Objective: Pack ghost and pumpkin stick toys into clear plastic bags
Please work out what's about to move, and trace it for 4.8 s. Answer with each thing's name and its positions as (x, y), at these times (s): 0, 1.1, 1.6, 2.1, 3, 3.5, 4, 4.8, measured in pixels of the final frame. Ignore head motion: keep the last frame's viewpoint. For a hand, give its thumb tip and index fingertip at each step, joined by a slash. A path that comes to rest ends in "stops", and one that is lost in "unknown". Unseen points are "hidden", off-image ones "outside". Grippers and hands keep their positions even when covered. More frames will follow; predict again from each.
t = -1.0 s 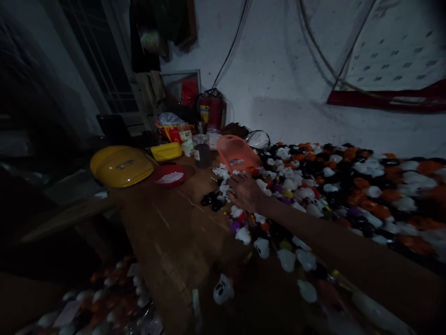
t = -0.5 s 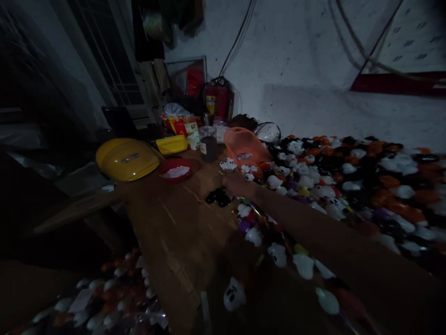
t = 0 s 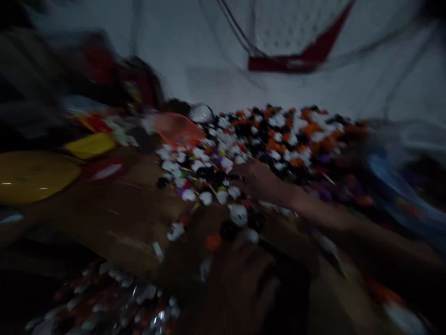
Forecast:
white ghost stick toy with orange collar: hidden hidden hidden (317, 259) (309, 264) (320, 256) (309, 258) (268, 234)
right hand: (232, 180)/(231, 178) (299, 212)/(292, 214) (258, 163)/(264, 159) (343, 290)/(329, 277) (339, 294)/(329, 288) (329, 287)/(319, 290) (313, 283)/(302, 278) (268, 253)/(262, 246)

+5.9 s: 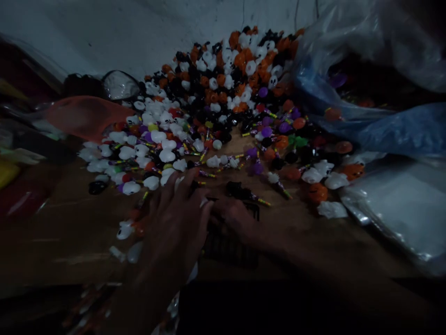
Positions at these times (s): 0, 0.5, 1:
left hand: (208, 203)/(208, 190) (206, 212)/(209, 200) (210, 224)/(199, 188)
right hand: (209, 216)/(208, 219) (214, 219)/(206, 219) (222, 192)/(219, 191)

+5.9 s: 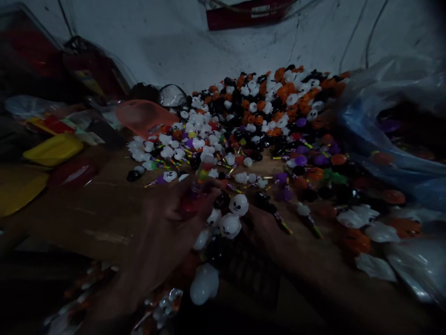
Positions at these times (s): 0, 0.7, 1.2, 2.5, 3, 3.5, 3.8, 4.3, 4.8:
white ghost stick toy with red collar: (188, 203) (189, 213) (228, 197) hidden hidden hidden hidden hidden hidden
left hand: (217, 198)/(216, 185) (207, 229)/(206, 169) (209, 211)/(203, 163) (239, 276)/(238, 238) (239, 277)/(236, 235) (230, 263)/(236, 234) (229, 266)/(234, 235) (230, 264)/(233, 231) (226, 258)/(227, 226)
right hand: (240, 220)/(234, 214) (264, 214)/(233, 190) (261, 203)/(244, 182) unknown

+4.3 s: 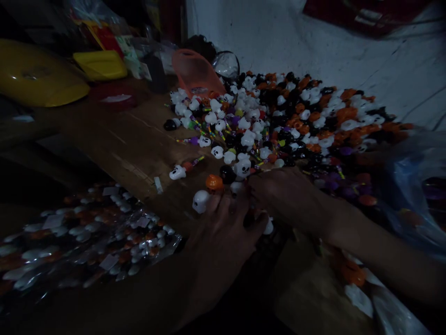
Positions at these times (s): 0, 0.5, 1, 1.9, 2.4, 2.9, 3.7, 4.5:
black stick toy: hidden hidden hidden hidden (293, 207) (293, 207) (271, 235) (255, 236)
black plastic grid rack: (272, 249) (272, 249) (272, 249) (271, 241) (267, 228) stops
left hand: (255, 238)/(266, 213) (252, 231)/(262, 207) (173, 204)/(172, 182) (249, 236)/(239, 194) (263, 207)/(277, 190) (268, 209)/(278, 187) (208, 268)/(218, 260) (230, 245)/(232, 239)
right hand: (262, 195)/(261, 199) (264, 188)/(259, 191) (314, 166)/(299, 159) (273, 210)/(270, 207) (285, 235)/(277, 230) (304, 232)/(298, 223) (252, 246)/(248, 247) (243, 244)/(241, 234)

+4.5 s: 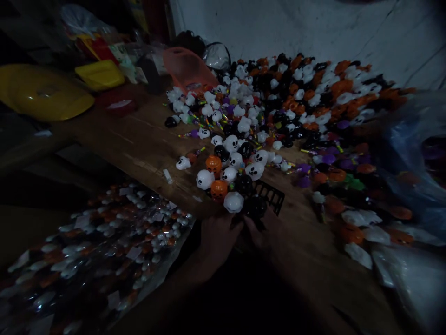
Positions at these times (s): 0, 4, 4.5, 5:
orange pumpkin stick toy: hidden hidden (196, 71) (250, 102)
left hand: (236, 219)/(237, 215) (207, 81)/(206, 76) (207, 81)/(203, 77) (265, 114)/(263, 101)

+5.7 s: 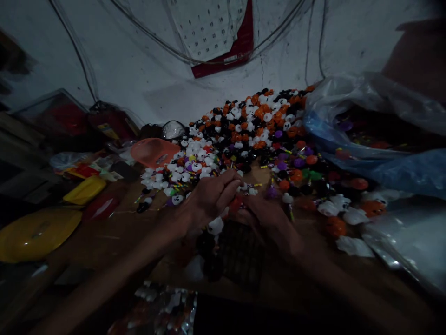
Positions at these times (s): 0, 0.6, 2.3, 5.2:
orange pumpkin stick toy: (236, 204) (237, 231) (237, 224) outside
left hand: (239, 182)/(242, 188) (206, 252)/(210, 238) (177, 288)/(177, 280) outside/(247, 305)
right hand: (242, 211)/(236, 206) (243, 245)/(239, 246) (244, 247)/(237, 237) (259, 208)/(254, 207)

